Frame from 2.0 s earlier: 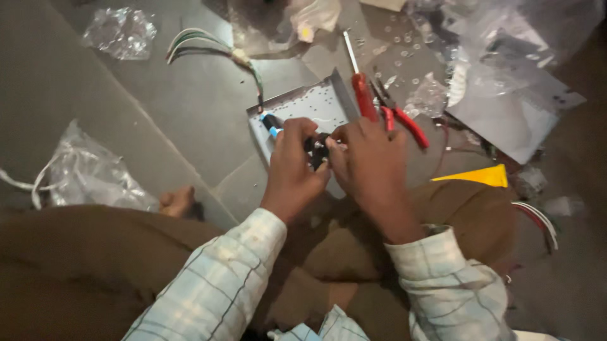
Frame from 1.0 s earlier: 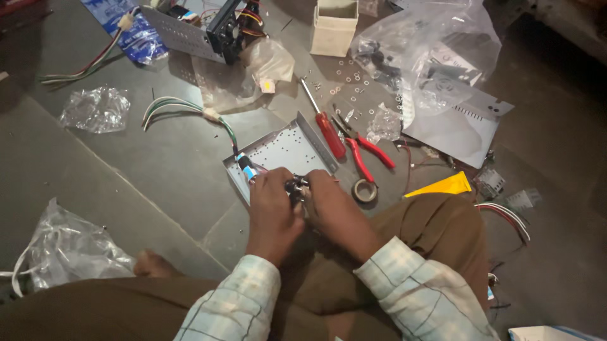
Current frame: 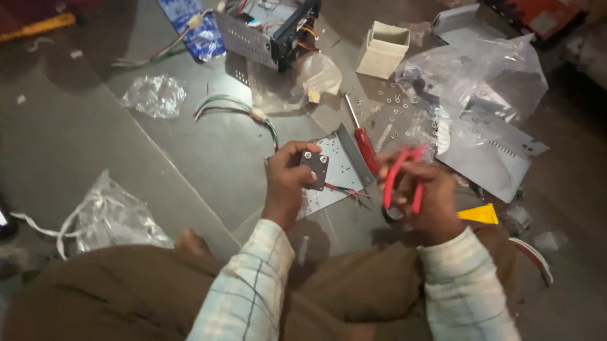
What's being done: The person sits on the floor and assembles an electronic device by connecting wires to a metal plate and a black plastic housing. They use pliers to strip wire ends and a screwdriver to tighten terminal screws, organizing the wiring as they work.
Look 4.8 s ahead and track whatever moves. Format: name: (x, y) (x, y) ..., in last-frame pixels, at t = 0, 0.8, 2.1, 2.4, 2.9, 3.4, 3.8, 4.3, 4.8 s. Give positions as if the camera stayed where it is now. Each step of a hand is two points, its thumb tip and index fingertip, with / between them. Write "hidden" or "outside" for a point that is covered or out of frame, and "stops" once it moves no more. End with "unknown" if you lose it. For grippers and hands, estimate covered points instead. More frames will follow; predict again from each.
red-handled pliers: (408, 169) (355, 173) (349, 181) (349, 177) (353, 181) (342, 177) (348, 183) (347, 180) (352, 191)
small black circuit board with wires: (314, 170) (306, 191) (306, 194) (313, 183) (315, 186) (310, 181) (313, 188) (309, 187) (316, 188)
left hand: (310, 173)/(318, 154) (304, 134)/(311, 174) (309, 127)/(318, 170) (289, 118)/(311, 146) (323, 141)/(326, 129) (295, 119)/(310, 134) (301, 126)/(321, 148) (290, 125)/(322, 155) (311, 134)/(326, 166)
right hand: (401, 166)/(386, 161) (375, 181)/(354, 156) (365, 186)/(350, 162) (357, 190)/(355, 166) (367, 190)/(358, 168) (355, 196)/(348, 169) (358, 197)/(353, 173) (359, 196)/(349, 164) (362, 211)/(360, 186)

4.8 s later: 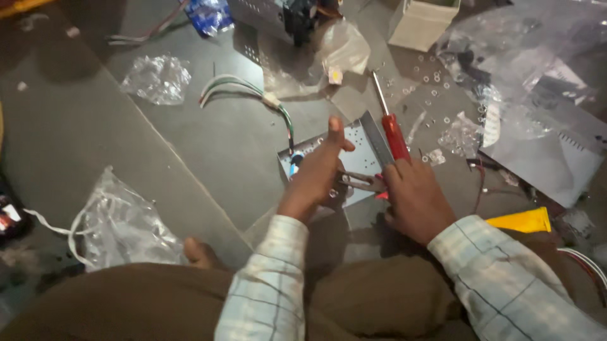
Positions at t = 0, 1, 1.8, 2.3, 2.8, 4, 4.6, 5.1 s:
red-handled pliers: (377, 185) (376, 177) (370, 179) (384, 189) (512, 169) (383, 183) (386, 196) (395, 158)
small black circuit board with wires: (336, 188) (338, 185) (345, 178) (337, 174) (331, 181) (322, 205) (334, 202) (328, 191)
left hand: (327, 126)/(346, 159) (317, 126)/(337, 146) (335, 132)/(327, 115) (302, 119)/(333, 135) (301, 116)/(338, 147) (328, 138)/(343, 186) (344, 145)/(347, 161) (332, 154)/(330, 164)
right hand: (389, 209)/(387, 181) (382, 201)/(384, 168) (381, 201)/(384, 179) (393, 206)/(384, 176) (457, 171)/(466, 151) (409, 207)/(386, 172) (400, 207)/(392, 180) (418, 181)/(428, 151)

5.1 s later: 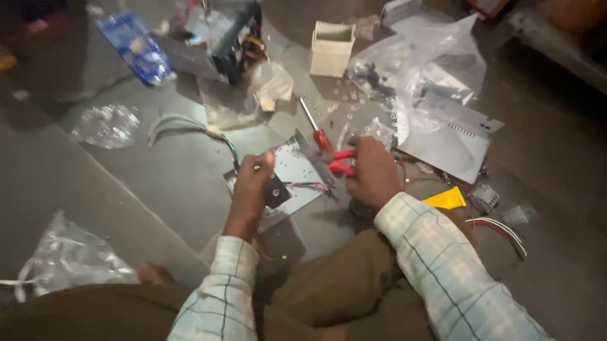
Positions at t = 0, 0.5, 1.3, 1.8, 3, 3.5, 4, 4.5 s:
red-handled pliers: (340, 161) (371, 153) (377, 159) stops
small black circuit board with wires: (272, 189) (280, 180) (277, 174) (315, 180) hidden (334, 183) (336, 173) (337, 164)
perforated metal chassis with transformer and wires: (282, 178) (282, 178) (282, 178) (282, 178) (282, 178) (282, 178) (310, 174) (284, 149)
left hand: (270, 155)/(272, 166) (283, 180)/(268, 168) (265, 175)/(264, 174) (307, 170)/(307, 176) (316, 170)/(313, 158) (332, 190)/(326, 189) (342, 204)/(340, 193) (328, 167)/(329, 157)
right hand: (352, 173)/(355, 146) (379, 182)/(389, 171) (309, 305)/(309, 281) (332, 204)/(331, 200) (338, 177)/(335, 180) (342, 182)/(339, 184) (346, 164)/(342, 156) (346, 168)/(343, 166)

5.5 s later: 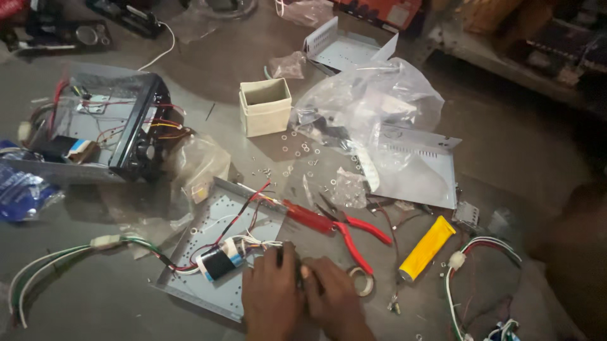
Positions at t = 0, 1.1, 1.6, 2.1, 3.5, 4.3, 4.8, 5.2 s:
small black circuit board with wires: (298, 271) hidden hidden hidden hidden hidden (287, 300) (291, 297)
black plastic faceplate with white wire: (64, 37) (64, 37) (64, 37) (143, 44) (316, 259) (321, 257) stops
left hand: (298, 280)/(286, 239) (291, 257)/(280, 241) unknown
right hand: (308, 271)/(308, 265) (291, 229)/(288, 225) (26, 2)/outside (139, 45)/(126, 42) (310, 297)/(318, 265) (311, 285)/(320, 253) stops

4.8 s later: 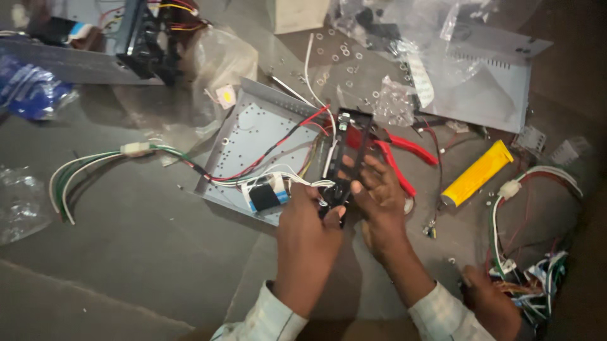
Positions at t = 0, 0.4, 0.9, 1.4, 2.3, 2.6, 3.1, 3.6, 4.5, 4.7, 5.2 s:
small black circuit board with wires: (331, 196) (336, 194) (338, 201) (332, 200) (324, 184) (307, 180) (290, 156) stops
perforated metal chassis with transformer and wires: (267, 155) (267, 155) (267, 155) (267, 155) (267, 155) (240, 151) (235, 150) (242, 156) stops
black plastic faceplate with white wire: (346, 163) (350, 162) (342, 172) (349, 164) (350, 151) (328, 132) (301, 111) (299, 114) (294, 120) (294, 118) (286, 124)
left hand: (341, 209)/(317, 196) (339, 206)/(310, 188) (336, 213)/(316, 197) (345, 208)/(321, 201) (311, 202)/(297, 187) (278, 176)/(259, 155) (276, 150)/(279, 132) (275, 154)/(275, 135) (278, 158)/(279, 143) (278, 159)/(279, 140) (295, 160)/(283, 139)
right hand: (355, 185)/(366, 156) (355, 187)/(370, 158) (354, 189)/(369, 162) (359, 185)/(376, 162) (336, 195)/(343, 180) (324, 183)/(326, 157) (307, 160)/(307, 128) (309, 162)/(312, 134) (305, 163)/(308, 134) (305, 163)/(307, 135) (304, 164)/(303, 138)

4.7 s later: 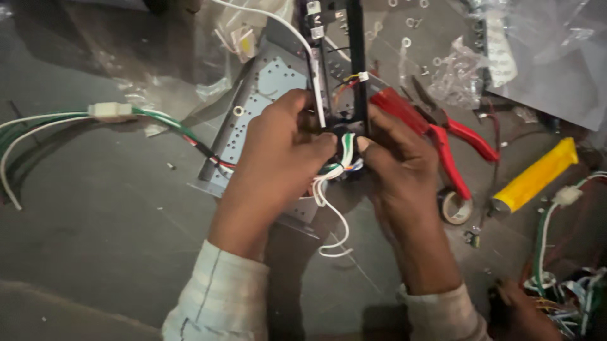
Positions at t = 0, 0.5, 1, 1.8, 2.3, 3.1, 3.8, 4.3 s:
red-handled screwdriver: (377, 95) (377, 95) (377, 95) (377, 95) (377, 95) (377, 95) (390, 80) (408, 163)
small black circuit board with wires: (347, 142) (343, 139) (346, 141) (340, 127) (329, 125) (339, 126) (343, 131) (349, 141)
black plastic faceplate with white wire: (337, 81) (329, 85) (330, 81) (328, 81) (316, 85) (325, 81) (328, 88) (337, 97)
left hand: (331, 142)/(330, 113) (358, 145)/(335, 113) (361, 145)/(344, 109) (349, 133)/(343, 98) (331, 136)/(323, 99) (339, 135)/(333, 104) (342, 140)/(330, 112) (344, 149)/(336, 120)
right hand: (360, 147)/(362, 107) (358, 148)/(355, 111) (361, 145)/(358, 109) (383, 116)/(376, 101) (351, 26)/(356, 4) (403, 56)/(416, 50) (404, 104)/(411, 97) (429, 237)/(437, 233)

